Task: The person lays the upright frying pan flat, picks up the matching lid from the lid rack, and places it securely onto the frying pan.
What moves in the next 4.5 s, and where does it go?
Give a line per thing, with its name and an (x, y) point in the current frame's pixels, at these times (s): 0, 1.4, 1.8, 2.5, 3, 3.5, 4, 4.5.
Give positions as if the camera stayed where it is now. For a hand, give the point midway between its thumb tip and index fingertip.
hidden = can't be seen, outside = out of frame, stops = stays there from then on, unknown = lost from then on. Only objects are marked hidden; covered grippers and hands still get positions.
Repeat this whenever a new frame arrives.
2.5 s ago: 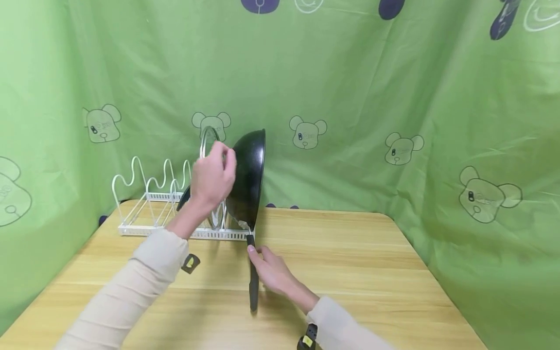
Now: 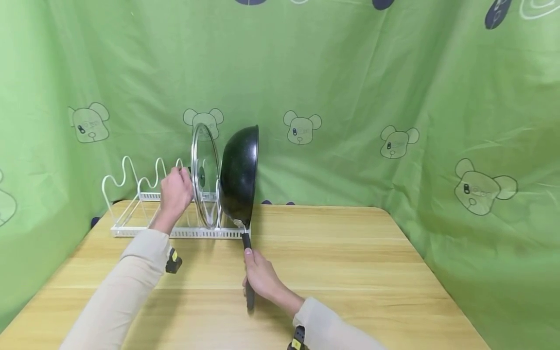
left hand: (199, 170) (205, 186) stops
right hand: (258, 254) (258, 254) (258, 254) (260, 247) (257, 238) (256, 234) stops

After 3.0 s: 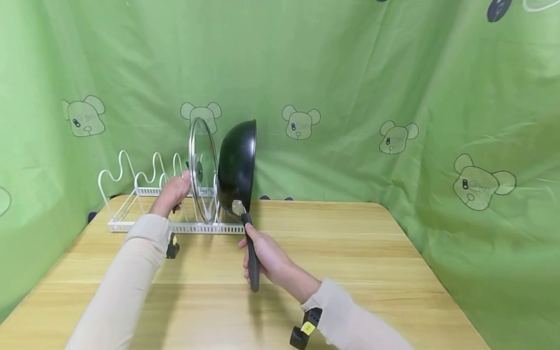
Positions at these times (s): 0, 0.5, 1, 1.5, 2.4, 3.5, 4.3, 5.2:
black frying pan: (237, 168) (237, 169) (237, 168) (237, 169) (237, 168) (241, 161) (244, 151) (252, 138)
right hand: (255, 234) (254, 229) (255, 229) (255, 227) (257, 225) (256, 219) (263, 209) (273, 199)

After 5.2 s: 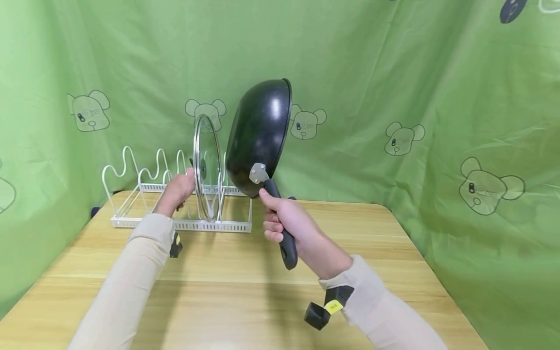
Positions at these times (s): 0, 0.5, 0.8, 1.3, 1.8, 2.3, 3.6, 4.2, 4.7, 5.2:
black frying pan: (259, 137) (265, 127) (269, 123) (279, 113) (291, 114) (293, 128) (292, 162) (292, 176) (291, 184) (293, 188)
right hand: (279, 199) (287, 189) (295, 186) (308, 179) (317, 179) (319, 188) (322, 218) (326, 232) (324, 236) (324, 239)

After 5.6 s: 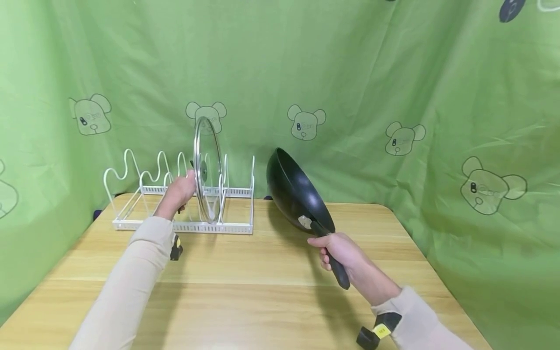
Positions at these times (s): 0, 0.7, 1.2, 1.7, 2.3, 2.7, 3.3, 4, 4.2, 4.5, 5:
black frying pan: (298, 193) (301, 199) (299, 203) (296, 206) (300, 206) (306, 207) stops
right hand: (324, 241) (322, 253) (320, 261) (320, 266) (321, 267) (328, 269) (330, 255) stops

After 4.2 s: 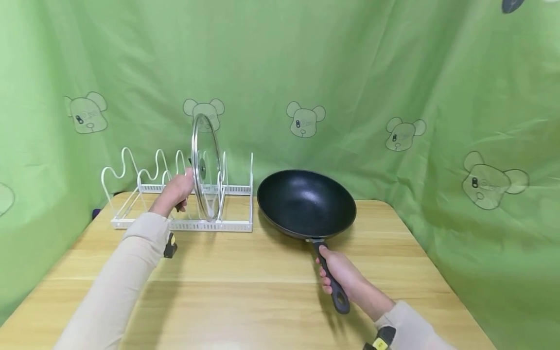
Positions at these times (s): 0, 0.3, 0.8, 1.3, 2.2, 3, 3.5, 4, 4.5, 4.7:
glass lid with black handle: (207, 167) (207, 167) (206, 167) (207, 166) (209, 167) (209, 161) (208, 155) (207, 137) (213, 126) (220, 123)
left hand: (207, 179) (206, 179) (208, 179) (204, 174) (204, 172) (205, 168) (202, 162) (202, 145) (198, 127) (203, 122)

